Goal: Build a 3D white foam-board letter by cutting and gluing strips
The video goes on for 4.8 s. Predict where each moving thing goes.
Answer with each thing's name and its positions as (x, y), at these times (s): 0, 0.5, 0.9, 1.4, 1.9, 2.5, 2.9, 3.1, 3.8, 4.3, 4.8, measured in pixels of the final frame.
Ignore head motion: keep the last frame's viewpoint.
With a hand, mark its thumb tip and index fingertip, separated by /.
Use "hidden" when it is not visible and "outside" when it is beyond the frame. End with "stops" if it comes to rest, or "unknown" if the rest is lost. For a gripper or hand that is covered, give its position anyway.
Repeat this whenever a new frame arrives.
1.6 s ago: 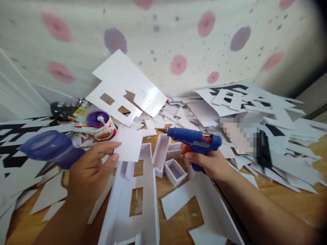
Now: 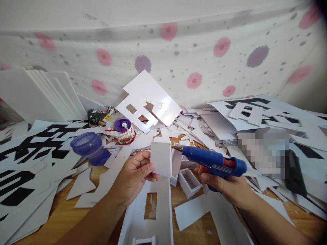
blue hot glue gun: (216, 162) (215, 163) (214, 164) (214, 165) (213, 168) (212, 170) (211, 170) (210, 171) (219, 147) stops
small white foam-board rectangle: (161, 159) (161, 160) (160, 159) (159, 157) (156, 155) (152, 151) (151, 150) (151, 150) (159, 168) stops
left hand: (155, 163)/(157, 158) (158, 166)/(158, 161) (157, 165)/(157, 160) (155, 163)/(154, 160) (153, 161)/(153, 157) (149, 158)/(148, 156) (148, 158)/(147, 156) (148, 158)/(147, 156) (152, 168)/(153, 170) (160, 173)/(156, 171) (160, 177)/(155, 174)
right hand: (201, 174)/(200, 176) (200, 174)/(202, 180) (200, 177)/(202, 182) (200, 179)/(201, 184) (200, 181)/(197, 175) (200, 184)/(198, 177) (200, 186)/(195, 172) (200, 184)/(195, 169) (205, 158)/(209, 159) (205, 158)/(208, 160) (203, 160)/(207, 161)

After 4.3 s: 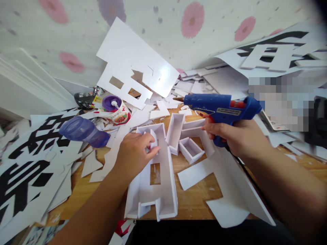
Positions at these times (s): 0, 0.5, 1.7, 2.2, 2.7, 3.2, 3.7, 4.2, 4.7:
blue hot glue gun: (224, 109) (223, 110) (216, 112) (214, 112) (216, 112) (214, 112) (213, 111) (215, 110) (213, 113)
small white foam-board rectangle: (154, 140) (154, 141) (155, 149) (153, 149) (152, 149) (155, 149) (154, 149) (153, 148) (155, 146)
left hand: (157, 147)/(153, 146) (159, 150)/(153, 149) (157, 152)/(155, 150) (153, 151)/(155, 150) (151, 152)/(154, 150) (154, 153)/(157, 150) (156, 152)/(155, 151) (156, 156)/(158, 143) (161, 156)/(158, 137)
right hand: (205, 124)/(209, 126) (203, 126)/(208, 128) (202, 129)/(207, 130) (201, 130)/(207, 133) (203, 130)/(207, 131) (201, 131)/(207, 134) (202, 131)/(207, 131) (202, 130)/(208, 130) (200, 130)/(208, 133)

